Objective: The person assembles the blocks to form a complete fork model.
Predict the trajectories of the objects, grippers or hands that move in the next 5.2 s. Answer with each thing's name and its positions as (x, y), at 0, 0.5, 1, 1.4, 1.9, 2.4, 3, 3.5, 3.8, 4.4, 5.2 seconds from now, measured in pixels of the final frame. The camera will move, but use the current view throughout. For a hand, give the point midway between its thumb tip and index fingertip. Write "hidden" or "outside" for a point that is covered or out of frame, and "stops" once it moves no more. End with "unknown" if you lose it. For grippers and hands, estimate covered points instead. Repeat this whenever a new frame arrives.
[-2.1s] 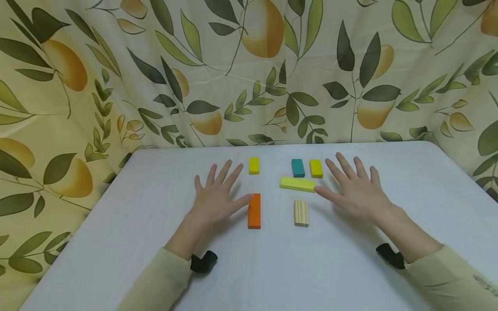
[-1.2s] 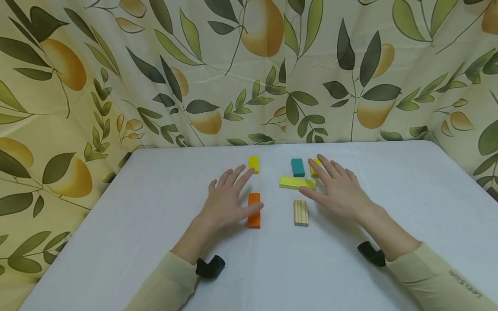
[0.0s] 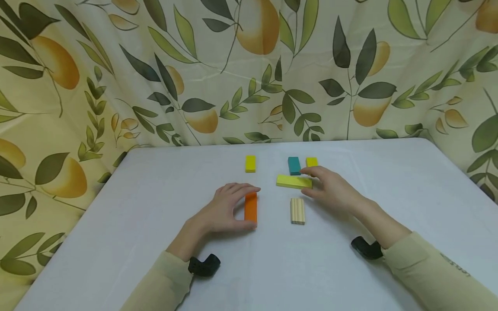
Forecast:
long orange block: (251, 209) (251, 209) (251, 209) (251, 209) (250, 209) (252, 208) (257, 208) (264, 208) (269, 208) (273, 207) (277, 208)
long pale yellow block: (294, 181) (294, 182) (294, 181) (294, 181) (294, 181) (293, 181) (287, 179) (285, 179) (282, 179) (278, 177) (277, 180)
left hand: (267, 206) (266, 210) (265, 211) (265, 211) (262, 211) (264, 210) (270, 209) (276, 209) (281, 209) (286, 207) (288, 209)
right hand: (310, 181) (312, 184) (313, 184) (313, 183) (313, 183) (313, 182) (308, 181) (305, 181) (303, 179) (299, 178) (296, 181)

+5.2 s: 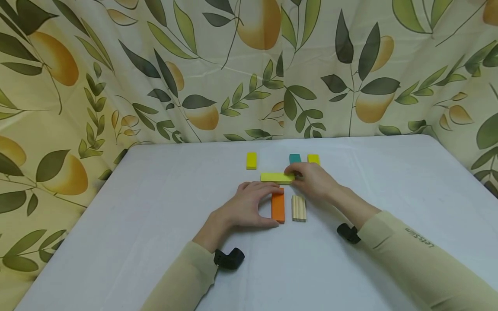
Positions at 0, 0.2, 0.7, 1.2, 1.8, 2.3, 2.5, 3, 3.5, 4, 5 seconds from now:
left hand: (289, 206) (290, 206) (289, 209) (288, 210) (289, 209) (289, 208) (289, 207) (290, 207) (289, 207) (288, 204) (281, 187)

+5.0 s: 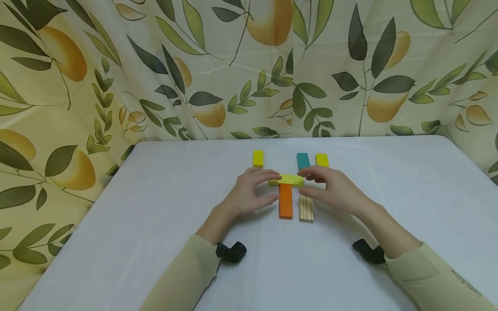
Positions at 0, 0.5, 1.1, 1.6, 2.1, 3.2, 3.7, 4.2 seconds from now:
striped natural wood block: (307, 209) (307, 209) (307, 209) (306, 209) (306, 207) (302, 206) (297, 209) (292, 215)
left hand: (289, 187) (293, 185) (297, 190) stops
right hand: (307, 184) (311, 193) (312, 207) (311, 211) (312, 210) (307, 210) (302, 214) (298, 219)

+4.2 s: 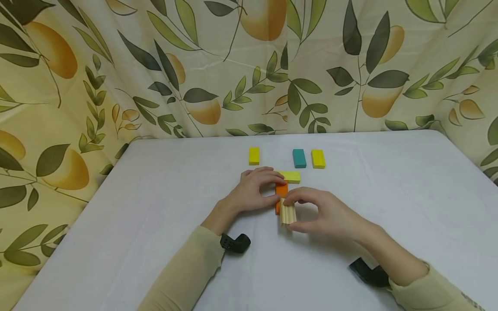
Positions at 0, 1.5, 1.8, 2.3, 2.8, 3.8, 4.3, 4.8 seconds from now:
striped natural wood block: (288, 212) (284, 232) (284, 232) (284, 232) (284, 232) (283, 229) stops
right hand: (294, 215) (290, 237) (290, 238) (289, 238) (291, 237) (290, 234) stops

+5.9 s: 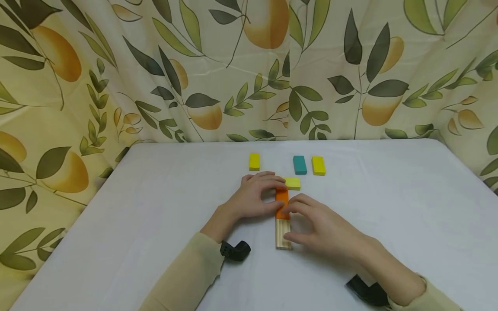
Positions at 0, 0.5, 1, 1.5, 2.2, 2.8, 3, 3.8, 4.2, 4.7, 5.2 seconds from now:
right hand: (291, 227) (297, 209) (302, 186) (310, 170) (319, 162) (324, 166) (325, 166) (326, 166) (326, 166) (321, 167) (320, 170)

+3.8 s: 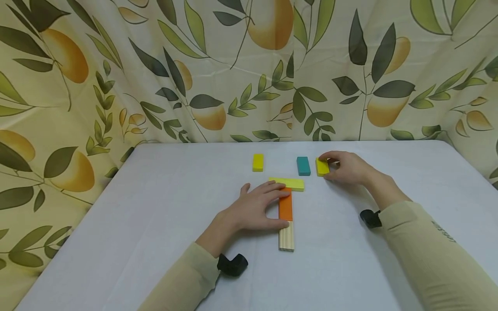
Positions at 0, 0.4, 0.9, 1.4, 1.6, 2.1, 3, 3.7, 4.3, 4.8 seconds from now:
short yellow block: (322, 167) (322, 167) (318, 167) (316, 171) (316, 171) (312, 171) hidden (303, 171) stops
short teal block: (303, 166) (303, 166) (303, 166) (303, 166) (303, 166) (300, 166) hidden (291, 166) stops
right hand: (330, 168) (330, 168) (325, 168) (323, 171) stops

